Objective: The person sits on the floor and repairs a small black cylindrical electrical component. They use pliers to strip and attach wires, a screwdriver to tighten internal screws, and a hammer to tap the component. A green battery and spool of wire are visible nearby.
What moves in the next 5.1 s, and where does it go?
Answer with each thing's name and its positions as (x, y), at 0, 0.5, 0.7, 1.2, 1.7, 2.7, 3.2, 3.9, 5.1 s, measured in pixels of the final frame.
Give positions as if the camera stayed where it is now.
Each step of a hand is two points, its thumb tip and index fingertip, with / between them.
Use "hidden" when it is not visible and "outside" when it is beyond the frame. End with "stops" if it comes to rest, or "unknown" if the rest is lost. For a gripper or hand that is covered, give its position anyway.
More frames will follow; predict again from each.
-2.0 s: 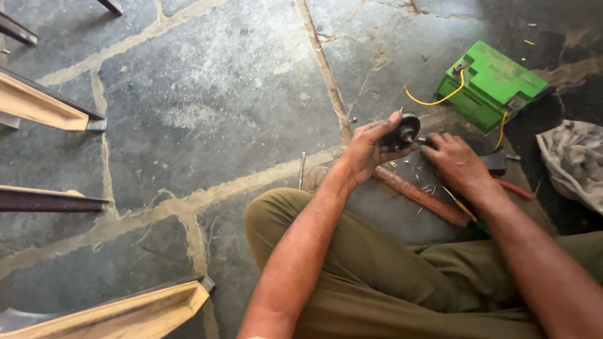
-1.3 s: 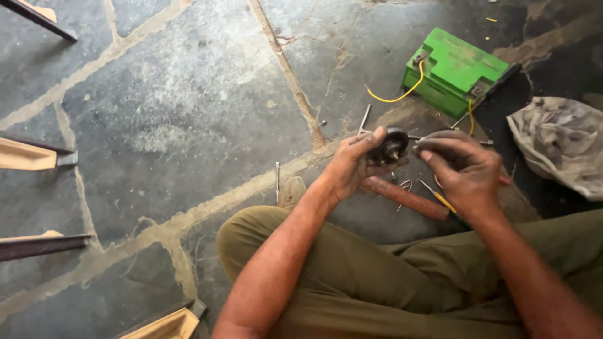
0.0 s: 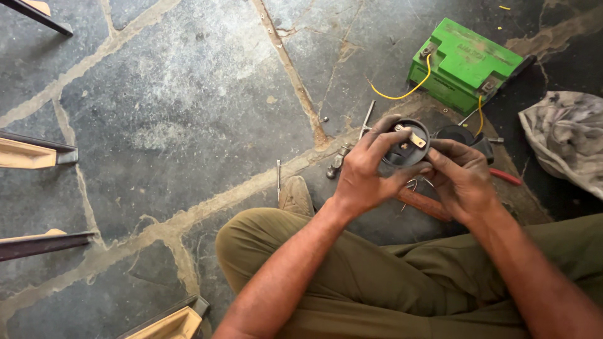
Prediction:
black round electrical component: (406, 144) (417, 149) (416, 149) (420, 147) (414, 145) (357, 122) (351, 122) stops
green-handled screwdriver with yellow shaft: (443, 201) (443, 201) (443, 201) (443, 201) (443, 201) (444, 196) (451, 180) (444, 141) (379, 173)
left hand: (423, 171)/(407, 130) (418, 174)/(417, 136) (418, 173)/(415, 134) (417, 172)/(419, 135) (429, 171)/(420, 138) (344, 105)/(353, 112) (336, 106)/(345, 112) (333, 108)/(343, 112) (335, 105)/(348, 109)
right hand: (434, 152)/(428, 143) (444, 148)/(429, 146) (441, 143)/(429, 144) (432, 152)/(428, 149) (433, 146)/(424, 151) (453, 198)/(453, 193) (459, 190)/(457, 171) (456, 156)/(446, 131) (388, 181)/(391, 175)

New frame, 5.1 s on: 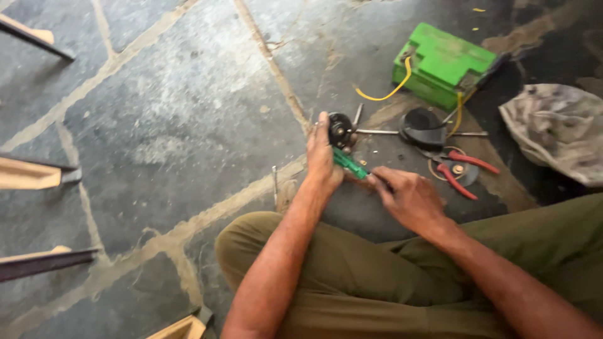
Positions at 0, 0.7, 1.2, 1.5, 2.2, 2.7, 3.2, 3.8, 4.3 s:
black round electrical component: (338, 130) (317, 124) (302, 118) (302, 117) (296, 118) (306, 117) (328, 122) (340, 124) (375, 131)
green-handled screwdriver with yellow shaft: (366, 176) (360, 156) (353, 158) (353, 156) (339, 159) (342, 161) (353, 169) (410, 135) (440, 143)
left hand: (322, 116)/(334, 120) (294, 112)/(317, 114) (278, 109)/(302, 108) (277, 109)/(300, 107) (271, 111)/(292, 107) (283, 111)/(302, 109) (310, 114)/(324, 117) (349, 117)/(346, 120) (391, 146)/(379, 122)
right hand: (375, 184)/(378, 178) (418, 156)/(413, 149) (418, 157)/(410, 152) (416, 155)/(410, 151) (388, 178)/(382, 177) (382, 183)/(383, 172) (371, 190)/(377, 169) (406, 150)/(411, 137) (489, 116)/(450, 125)

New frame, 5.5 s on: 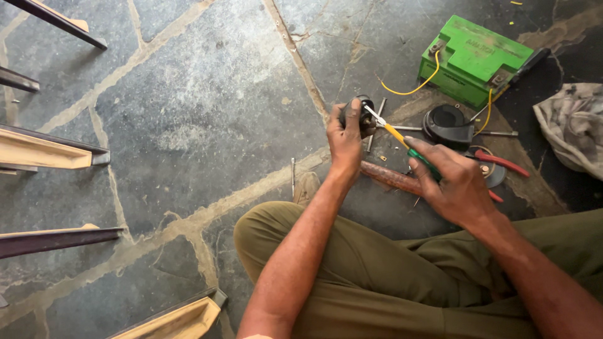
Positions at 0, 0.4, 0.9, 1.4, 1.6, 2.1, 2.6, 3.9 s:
green-handled screwdriver with yellow shaft: (403, 142) (414, 140) (420, 153) (425, 152) (424, 154) (420, 154) (424, 152) (418, 151)
left hand: (353, 103)/(360, 109) (371, 106)/(366, 111) (376, 107)/(370, 111) (372, 109)/(372, 114) (373, 111)/(373, 117) (371, 108)/(372, 114) (375, 108)/(373, 112) (371, 106)/(370, 108)
right hand: (412, 163)/(410, 138) (428, 167)/(424, 146) (431, 154)/(428, 161) (433, 156)/(432, 160) (430, 164)/(436, 157) (422, 168)/(437, 157) (426, 165)/(433, 161) (420, 164)/(425, 162)

